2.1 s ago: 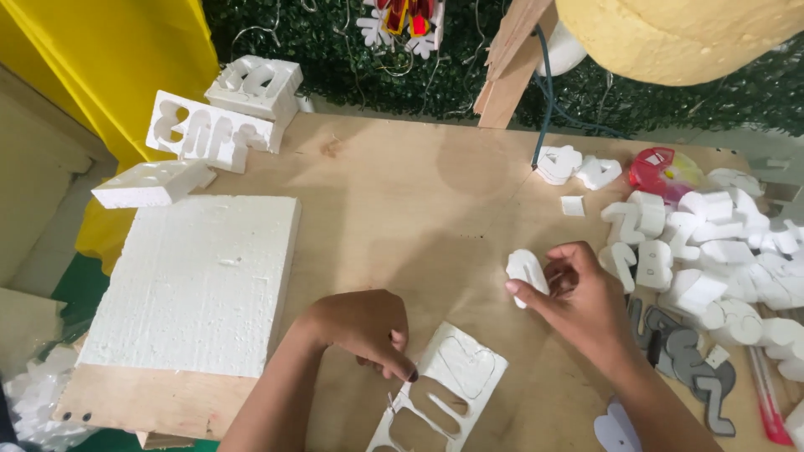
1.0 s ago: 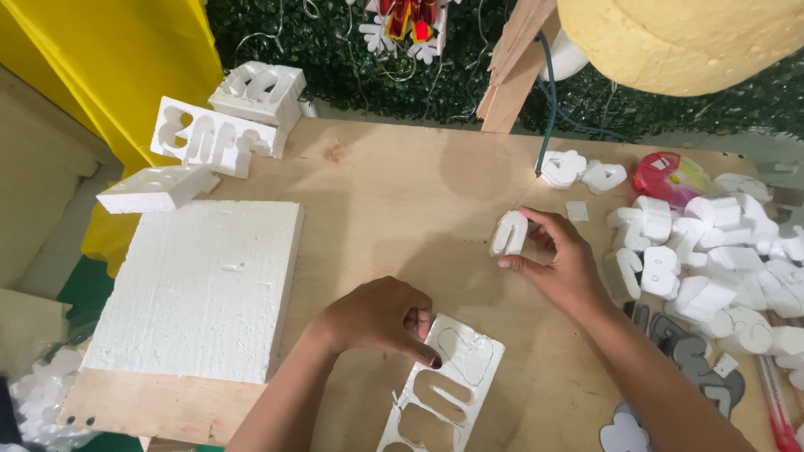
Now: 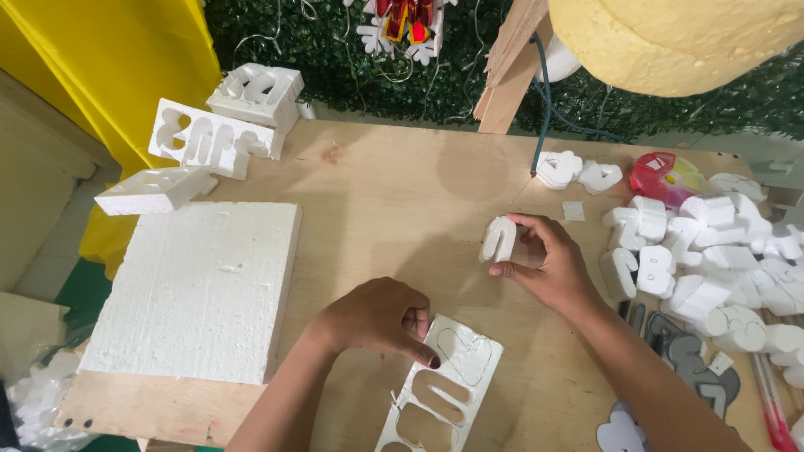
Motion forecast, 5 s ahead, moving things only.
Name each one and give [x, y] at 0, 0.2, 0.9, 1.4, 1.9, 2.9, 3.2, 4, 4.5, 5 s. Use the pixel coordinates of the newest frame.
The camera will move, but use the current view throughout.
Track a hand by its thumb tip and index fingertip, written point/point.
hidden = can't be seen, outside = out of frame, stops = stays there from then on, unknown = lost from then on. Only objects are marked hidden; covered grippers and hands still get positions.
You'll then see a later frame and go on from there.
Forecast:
white foam letter U: [499, 240] [498, 241] [497, 243] [498, 247] [495, 250] [495, 254] [495, 255] [494, 258] [491, 261] [523, 271]
right hand: [489, 268]/[512, 217] [490, 269]/[512, 220] [490, 270]/[510, 222] [489, 272]/[508, 224] [487, 277]/[507, 226] [487, 284]/[505, 231] [488, 285]/[504, 231] [487, 288]/[503, 234] [487, 295]/[501, 239] [530, 303]/[527, 238]

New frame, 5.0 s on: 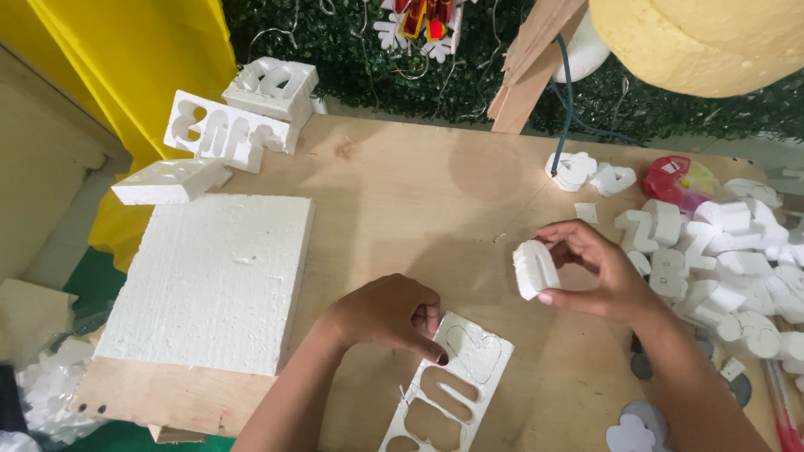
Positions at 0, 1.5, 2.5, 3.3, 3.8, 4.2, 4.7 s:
white foam letter U: [535, 270] [514, 254] [513, 252] [512, 249] stops
foam strip with letter cutouts: [443, 397] [423, 369] stops
left hand: [445, 371]/[430, 339] [442, 325]/[439, 284] [446, 326]/[438, 283] stops
right hand: [542, 302]/[541, 237] [519, 288]/[521, 231] [515, 283]/[523, 230] [512, 281]/[522, 227] stops

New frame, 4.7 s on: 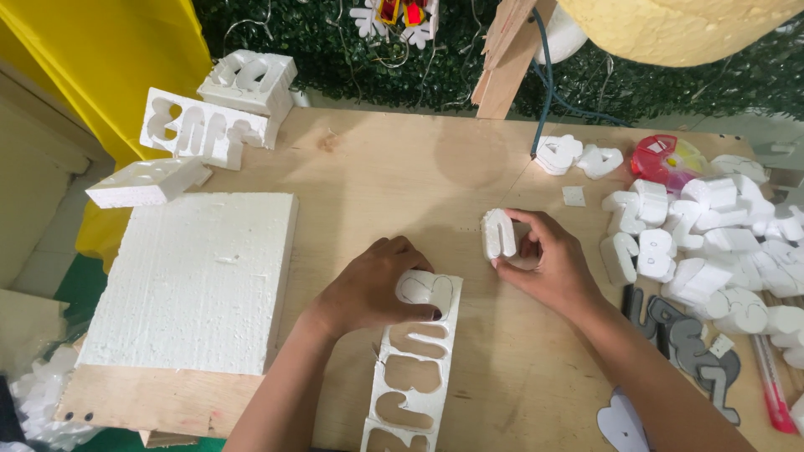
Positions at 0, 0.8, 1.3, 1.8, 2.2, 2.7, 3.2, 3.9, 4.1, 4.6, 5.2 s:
white foam letter U: [498, 234] [499, 232] [498, 231] [498, 229] [497, 228] [497, 226] [498, 225] [498, 223] [500, 219] [531, 212] [537, 233]
foam strip with letter cutouts: [413, 360] [413, 360] [414, 361] [415, 361] [415, 361] [415, 361] [415, 361] [415, 361] [416, 361] [418, 362] [387, 326]
left hand: [437, 316]/[426, 276] [438, 317]/[426, 277] [439, 319]/[427, 277] [441, 318]/[426, 275] [441, 318]/[426, 276] [439, 317]/[425, 276] [441, 319]/[426, 276] [441, 319]/[427, 276] [441, 319]/[427, 276] [441, 318]/[425, 278] [380, 270]/[403, 229]
right hand: [501, 265]/[510, 213] [500, 262]/[510, 212] [500, 259]/[511, 211] [499, 259]/[511, 211] [501, 256]/[512, 209] [499, 254]/[512, 208] [500, 253]/[513, 207] [502, 251]/[514, 206] [505, 247]/[518, 203] [524, 247]/[551, 196] [530, 260]/[555, 204]

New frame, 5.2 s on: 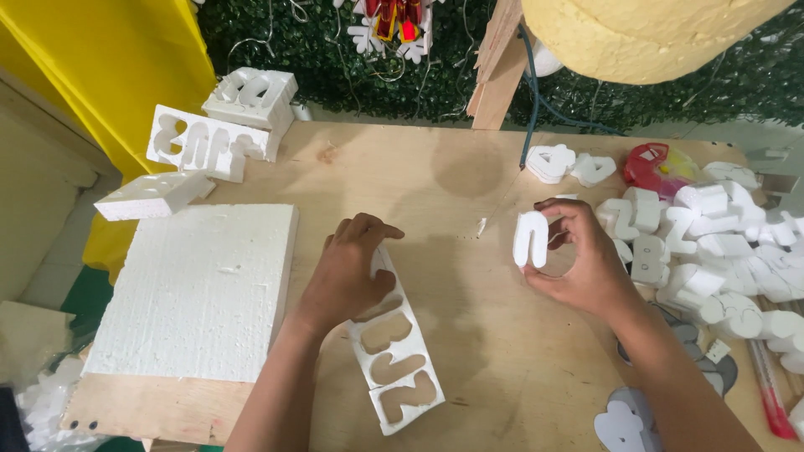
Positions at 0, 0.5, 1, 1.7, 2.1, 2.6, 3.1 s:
white foam letter U: [530, 240] [505, 232] [492, 235] [492, 230] stops
right hand: [525, 267]/[547, 212] [502, 259]/[519, 207] [488, 261]/[502, 211] [489, 257]/[501, 206] stops

